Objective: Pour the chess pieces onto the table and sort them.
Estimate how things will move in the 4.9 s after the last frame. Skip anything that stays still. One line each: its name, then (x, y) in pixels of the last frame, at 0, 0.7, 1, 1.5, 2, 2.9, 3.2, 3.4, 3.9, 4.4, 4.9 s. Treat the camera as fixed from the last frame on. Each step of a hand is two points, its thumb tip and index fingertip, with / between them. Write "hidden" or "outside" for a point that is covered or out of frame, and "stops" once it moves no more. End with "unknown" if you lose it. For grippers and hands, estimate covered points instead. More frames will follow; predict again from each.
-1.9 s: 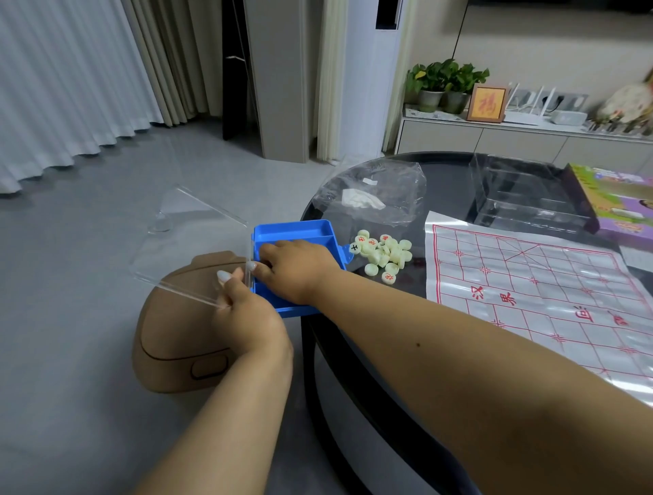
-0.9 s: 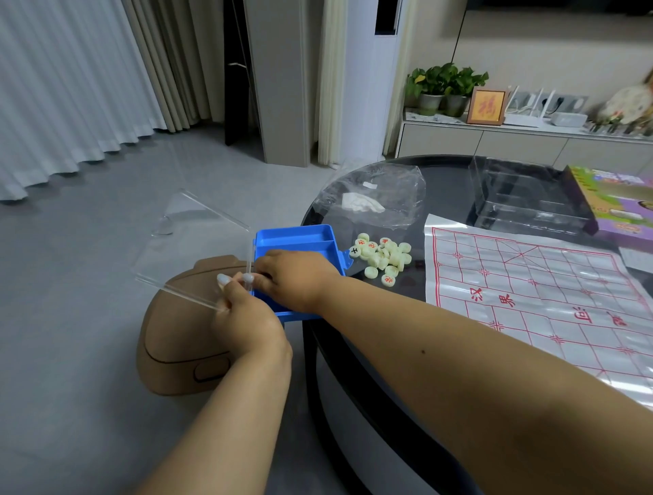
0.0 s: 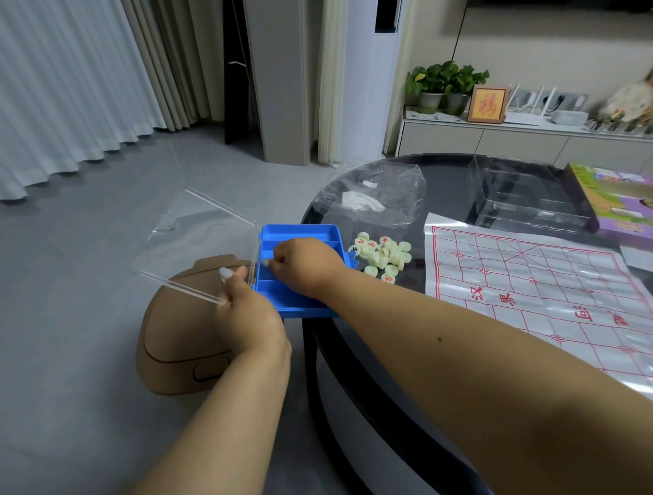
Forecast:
blue plastic box with clear lid: (290, 265) (288, 264) (284, 264) (285, 264) (288, 264) (281, 265) (279, 265) (284, 266) (288, 265) (286, 264) (303, 224)
left hand: (221, 270)/(245, 262) (212, 269)/(234, 261) (206, 271)/(229, 262) (207, 271)/(230, 263) (212, 270)/(233, 263) (207, 270)/(234, 262) (206, 268)/(233, 261) (206, 269)/(232, 262) (213, 269)/(236, 263) (209, 270)/(234, 261) (223, 236)/(247, 227)
right hand: (266, 257)/(292, 270) (333, 209)/(352, 233) (345, 253)/(361, 252) (345, 261)/(363, 268) (339, 245)/(352, 250) (272, 271)/(302, 285) (273, 260)/(299, 271) (310, 223)/(326, 240) (333, 243)/(352, 256) (332, 239)/(349, 247) (357, 207)/(359, 200)

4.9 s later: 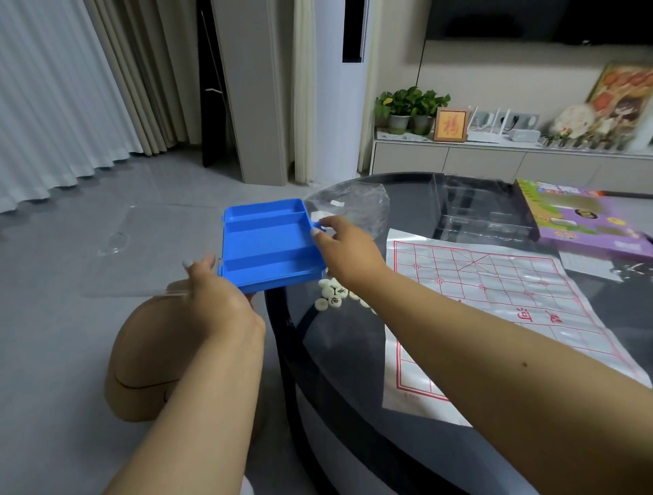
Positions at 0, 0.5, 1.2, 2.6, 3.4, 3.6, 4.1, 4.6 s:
blue plastic box with clear lid: (265, 245) (339, 196) (369, 203) (375, 211) stops
round chess piece with red character: (321, 304) (321, 304) (321, 304) (322, 303) (326, 311) (325, 309) (329, 319) (329, 319)
round chess piece with red character: hidden (378, 309) (378, 309) (372, 309) (365, 317) stops
left hand: (189, 259)/(214, 249) (292, 193)/(300, 197) (300, 202)/(303, 204) (332, 305)/(317, 290) (325, 299)/(311, 322) (321, 296)/(310, 317) (317, 290)/(319, 289) (328, 297)/(325, 289)
right hand: (317, 227)/(320, 220) (378, 205)/(374, 200) (400, 200)/(400, 207) (364, 309)/(373, 306) (364, 307)/(359, 306) (362, 307)/(359, 305) (353, 305)/(366, 302) (360, 301)/(366, 298)

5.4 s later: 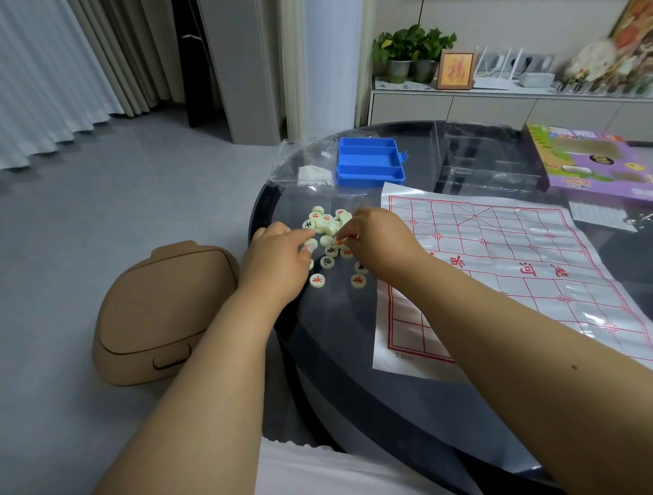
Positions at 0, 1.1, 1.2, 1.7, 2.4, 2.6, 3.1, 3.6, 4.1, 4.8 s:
left hand: (306, 239)/(311, 225) (302, 232)/(307, 237) (304, 234)/(310, 240) (320, 240)/(323, 230) (309, 227)/(307, 232) (309, 227)/(303, 238) (307, 232)/(303, 240) (319, 229)/(332, 216) (321, 236)/(323, 232) (305, 230)/(298, 209)
right hand: (350, 239)/(334, 231) (363, 239)/(344, 232) (371, 232)/(354, 224) (349, 241)/(352, 232) (359, 231)/(363, 239) (377, 210)/(376, 213) (368, 229)/(373, 233) (375, 226)/(376, 237) (347, 227)/(335, 219) (338, 222)/(331, 210)

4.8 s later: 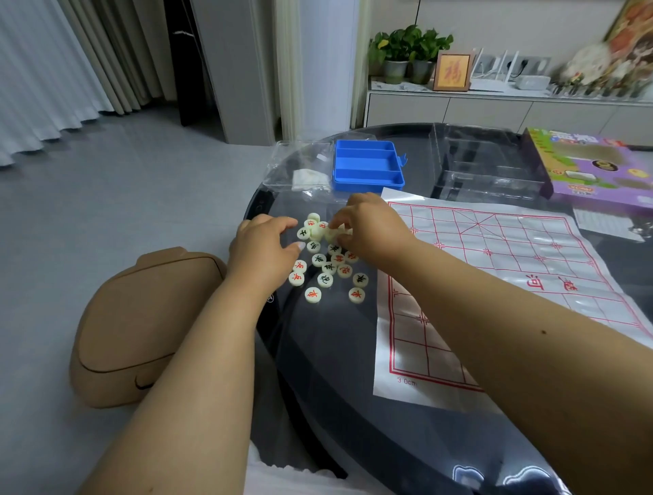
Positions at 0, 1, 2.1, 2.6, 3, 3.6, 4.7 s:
left hand: (300, 239)/(293, 216) (275, 223)/(278, 198) (280, 219)/(279, 225) (278, 221)/(283, 221) (290, 224)/(299, 217) (299, 240)/(308, 230) (296, 229)/(295, 230)
right hand: (335, 230)/(328, 217) (343, 219)/(340, 218) (319, 221)/(320, 217) (334, 197)/(332, 203) (318, 212)/(316, 212) (335, 231)/(319, 229) (340, 244)/(315, 236)

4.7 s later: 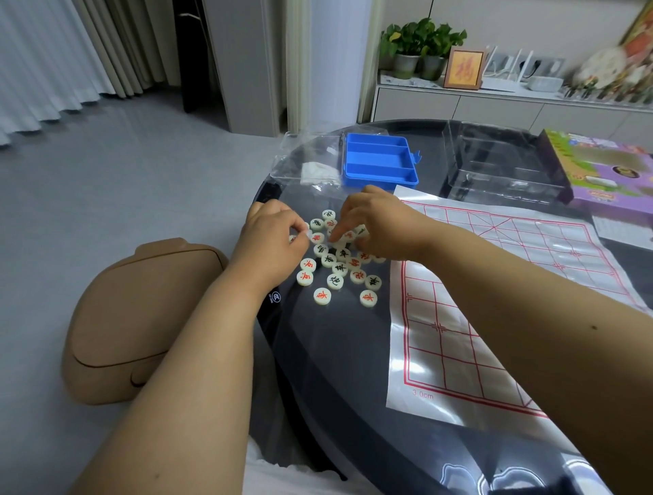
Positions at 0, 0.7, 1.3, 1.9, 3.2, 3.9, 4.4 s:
right hand: (351, 244)/(325, 234) (336, 244)/(316, 233) (334, 243)/(325, 235) (372, 186)/(368, 188) (360, 226)/(359, 222) (364, 217)/(356, 216) (369, 221)/(376, 221)

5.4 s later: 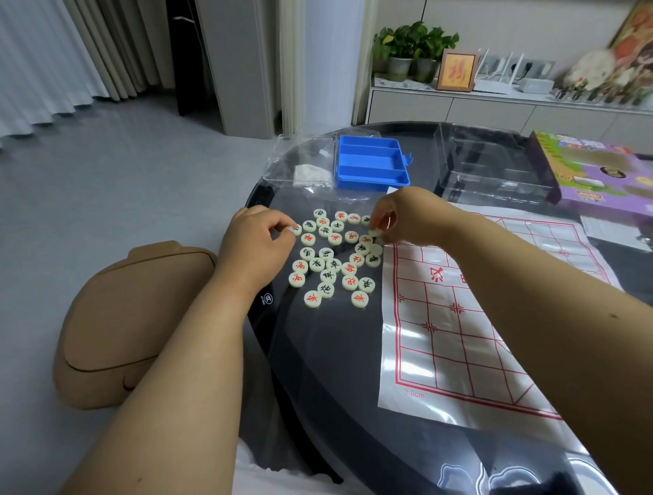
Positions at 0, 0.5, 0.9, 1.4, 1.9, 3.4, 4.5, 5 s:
left hand: (288, 225)/(297, 226) (288, 225)/(298, 226) (287, 225)/(298, 227) (287, 224)/(297, 226) (284, 225)/(295, 227) (275, 249)/(280, 229) (280, 270)/(291, 244) (310, 276)/(317, 249)
right hand: (376, 238)/(367, 227) (372, 222)/(366, 216) (362, 237)/(359, 231) (373, 246)/(363, 237) (372, 231)/(365, 227) (330, 247)/(314, 229) (334, 271)/(306, 250) (378, 227)/(348, 229)

